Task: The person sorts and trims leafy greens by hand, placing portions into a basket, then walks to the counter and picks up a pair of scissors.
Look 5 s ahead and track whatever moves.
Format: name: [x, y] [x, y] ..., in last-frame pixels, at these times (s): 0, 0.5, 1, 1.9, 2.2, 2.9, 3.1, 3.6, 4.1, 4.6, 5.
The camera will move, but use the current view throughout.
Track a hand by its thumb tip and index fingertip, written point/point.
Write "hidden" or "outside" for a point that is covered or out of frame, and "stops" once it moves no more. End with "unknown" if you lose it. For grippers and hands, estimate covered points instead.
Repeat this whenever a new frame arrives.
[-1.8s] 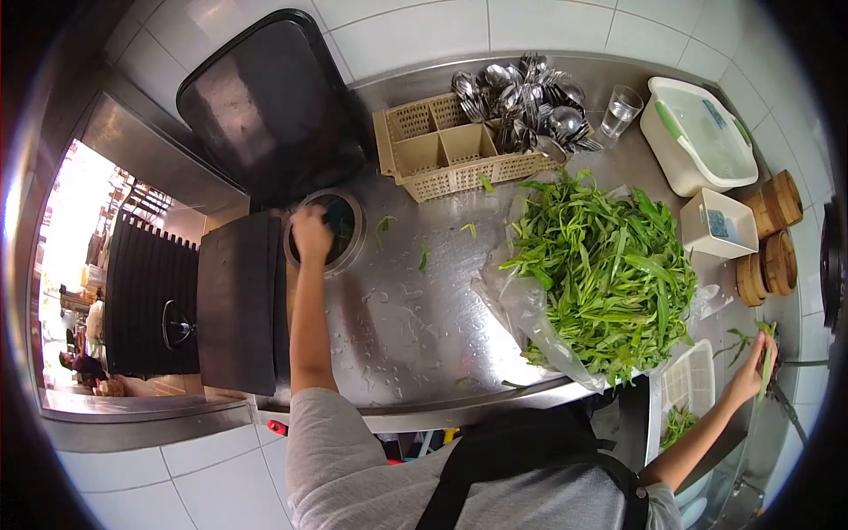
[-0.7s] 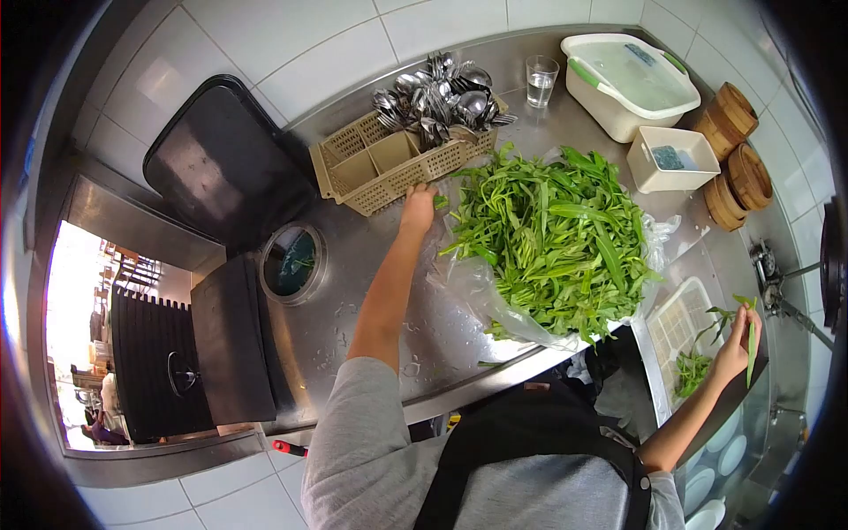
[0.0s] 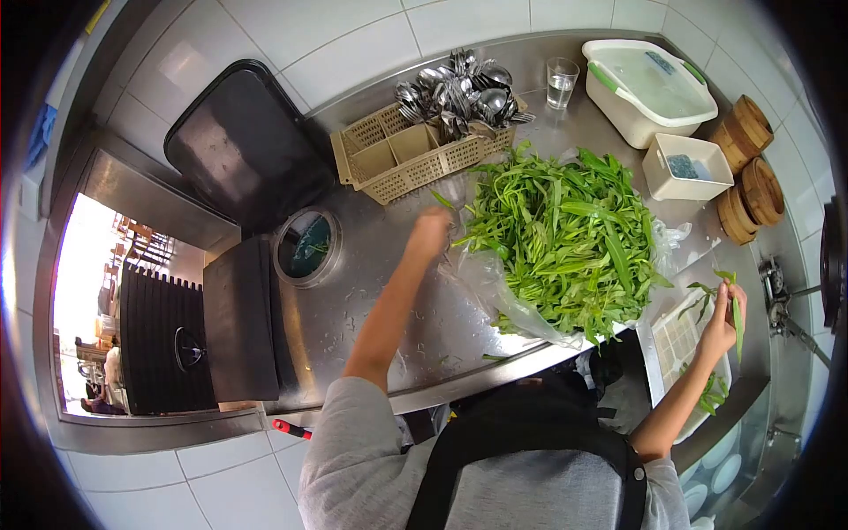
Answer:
leafy green sprig: [730, 299] [728, 293] [728, 298] [708, 285] [715, 299] [647, 242] [644, 257] hidden hidden hidden hidden
bunch of thin green stems and leaves: hidden hidden hidden hidden hidden hidden hidden hidden [576, 259] [613, 245] [614, 234]
left hand: [441, 223]/[448, 219] [402, 247]/[396, 240] [440, 219]/[443, 217] [330, 255]/[326, 239] [480, 365]/[488, 355] [451, 203]/[455, 185] [602, 259]/[608, 229] [645, 263]/[654, 237] [562, 268]/[555, 262] [572, 237]/[569, 235] [591, 241]/[588, 238]
right hand: [723, 289]/[725, 285] [720, 284]/[722, 280] [718, 290]/[721, 284] [702, 275]/[706, 269] [710, 289]/[712, 284] [638, 253]/[638, 242] [628, 265]/[628, 250] [645, 269]/[655, 216] [671, 222]/[685, 170] [671, 251]/[678, 247] [650, 236]/[650, 236]

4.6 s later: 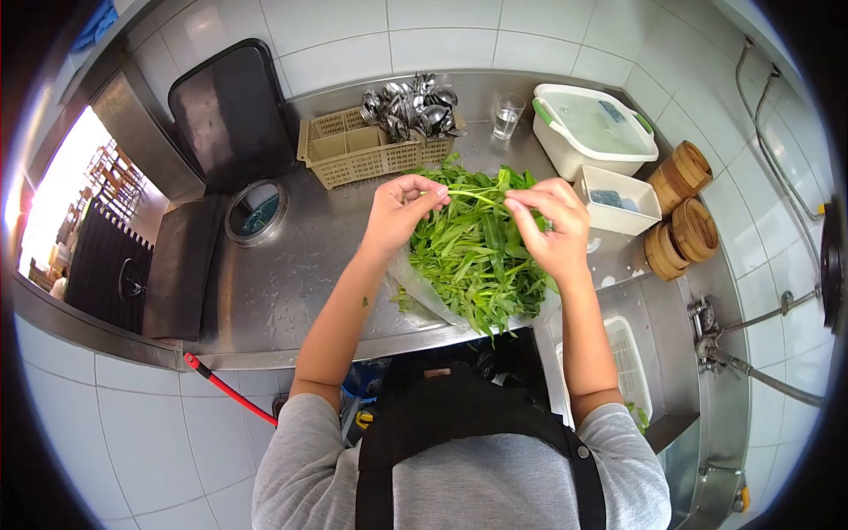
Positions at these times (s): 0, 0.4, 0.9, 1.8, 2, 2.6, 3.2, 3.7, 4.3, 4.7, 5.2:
bunch of thin green stems and leaves: [470, 195] [480, 194] [374, 147] [415, 153] [446, 153] [417, 146] [439, 217] [380, 135] [380, 123] [382, 134] [405, 156]
left hand: [442, 191]/[442, 192] [458, 197]/[458, 198] [363, 182]/[366, 173] [405, 181]/[405, 183] [428, 177]/[427, 181] [415, 184]/[418, 186] [441, 222]/[436, 223] [387, 153]/[382, 156] [395, 144]/[387, 147] [390, 153]/[384, 157] [410, 178]/[403, 180]
right hand: [520, 200]/[524, 193] [513, 199]/[513, 199] [437, 224]/[440, 220] [481, 265]/[482, 253] [497, 226]/[498, 214] [490, 144]/[497, 143] [470, 228]/[482, 223] [471, 195]/[476, 186] [441, 201]/[447, 196] [433, 200]/[435, 190] [513, 153]/[501, 154]

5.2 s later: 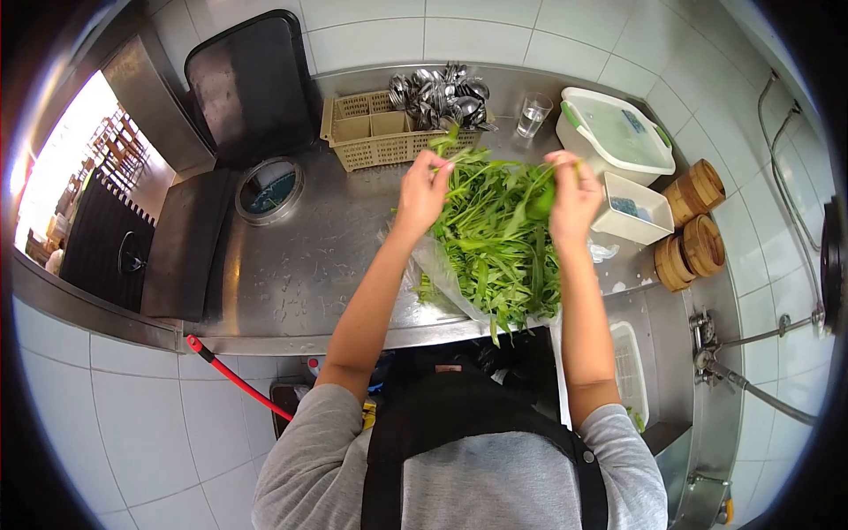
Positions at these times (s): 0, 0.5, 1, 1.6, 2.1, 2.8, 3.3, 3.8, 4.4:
bunch of thin green stems and leaves: [448, 146] [437, 172] [427, 176] [416, 205] [401, 194] [455, 168] [502, 190] [488, 162] [412, 156]
small bunch of leafy greens: [546, 188] [580, 132] [692, 236] [616, 411] hidden hidden hidden hidden hidden
large bunch of leafy greens: hidden hidden hidden hidden hidden [555, 185] [590, 185] [568, 189] [549, 165]
left hand: [451, 168]/[444, 170] [440, 183]/[434, 184] [431, 178]/[427, 179] [409, 189]/[406, 190] [421, 203]/[417, 206] [448, 159]/[445, 190] [497, 175]/[484, 208] [466, 165]/[463, 195] [393, 158]/[402, 185]
right hand: [563, 157]/[551, 157] [622, 131]/[615, 128] [741, 234]/[735, 231] [617, 387]/[643, 372] [518, 243]/[515, 239] [549, 203]/[553, 196] [550, 204]/[551, 196] [593, 146]/[585, 151] [508, 178]/[513, 174]

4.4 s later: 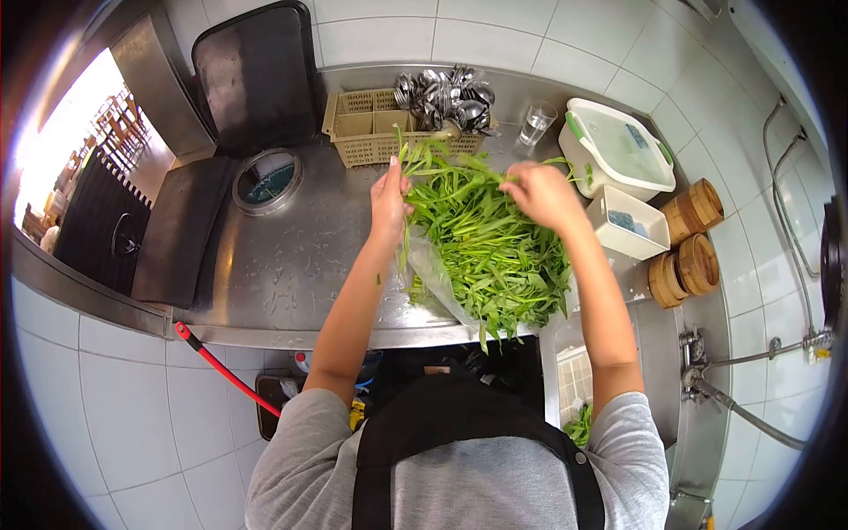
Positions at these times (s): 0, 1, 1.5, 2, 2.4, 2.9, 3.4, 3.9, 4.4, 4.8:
bunch of thin green stems and leaves: [413, 156] [505, 172] [493, 158] [429, 151] [450, 140] [459, 149] [441, 156] [242, 126] hidden hidden
large bunch of leafy greens: [550, 175] [575, 201] [568, 199] [575, 211] [561, 189] [575, 220] [577, 213] [667, 308] [668, 351] [660, 334]
left hand: [394, 158]/[401, 186] [506, 193]/[503, 200] [493, 184]/[478, 197] [420, 163]/[427, 187] [431, 151]/[435, 178] [452, 167]/[455, 191] [446, 176]/[445, 195] [238, 131]/[239, 137] [433, 189]/[427, 191] [473, 192]/[466, 192]
right hand: [508, 185]/[513, 182] [513, 215]/[509, 212] [525, 184]/[529, 187] [512, 233]/[515, 228] [551, 178]/[558, 173] [515, 229]/[522, 220] [615, 180]/[609, 179] [720, 306]/[718, 295] [719, 347]/[720, 337] [704, 321]/[701, 311]

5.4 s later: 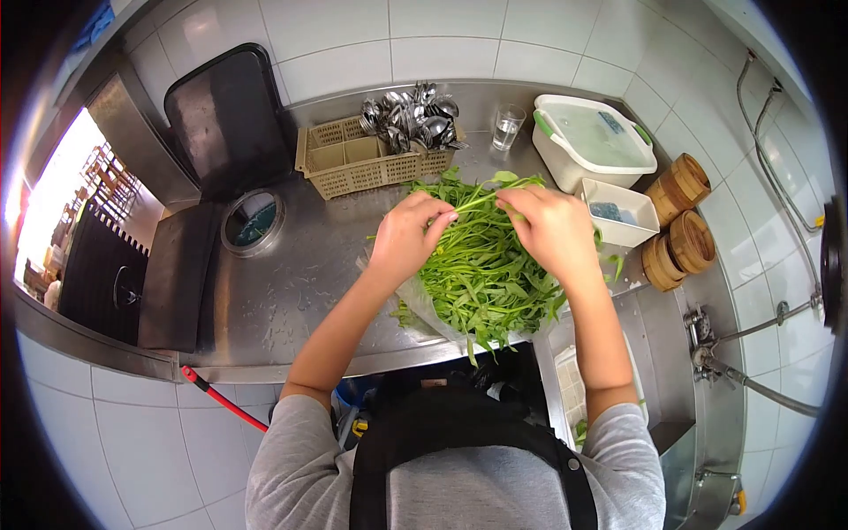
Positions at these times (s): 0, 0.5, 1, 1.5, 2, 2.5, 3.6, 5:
large bunch of leafy greens: [583, 238] [518, 210] [545, 209] [542, 229] [581, 240] [569, 227] [531, 187] [525, 230]
bunch of thin green stems and leaves: [474, 201] [467, 179] [446, 204] [428, 133] [480, 150] [406, 150] [461, 149] [474, 165]
left hand: [450, 217]/[448, 211] [447, 195]/[447, 197] [449, 214]/[442, 215] [412, 152]/[409, 150] [458, 169]/[451, 157] [387, 175]/[399, 181] [470, 173]/[467, 174] [493, 197]/[492, 216]
right hand: [514, 211]/[513, 201] [512, 176]/[512, 170] [526, 186]/[535, 186] [515, 227]/[511, 218] [516, 211]/[502, 190] [573, 165]/[574, 158] [504, 197]/[500, 186] [507, 224]/[500, 212]

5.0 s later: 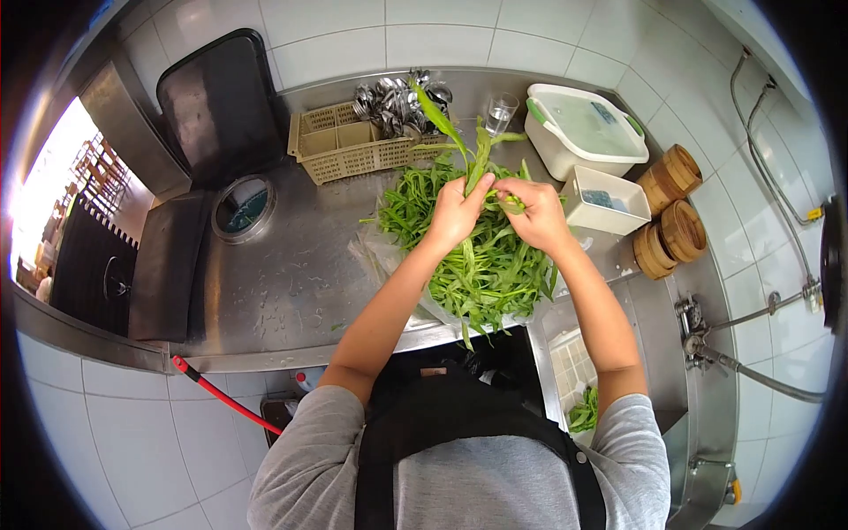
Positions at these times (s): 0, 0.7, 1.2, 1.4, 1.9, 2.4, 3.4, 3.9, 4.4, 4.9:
large bunch of leafy greens: [523, 207] [522, 213] [620, 152] [677, 198] [714, 410] [637, 511] hidden hidden hidden hidden
bunch of thin green stems and leaves: [470, 146] [468, 149] [247, 168] [217, 185] hidden hidden hidden hidden hidden hidden
left hand: [489, 177]/[488, 196] [491, 179]/[488, 198] [276, 166]/[275, 173] [238, 185]/[227, 200] [292, 153]/[284, 143] [619, 518]/[629, 514] unknown
right hand: [503, 204]/[496, 192] [509, 198]/[504, 193] [705, 131]/[691, 116] [750, 191]/[745, 182] [698, 386]/[703, 376] outside outside outside outside unknown

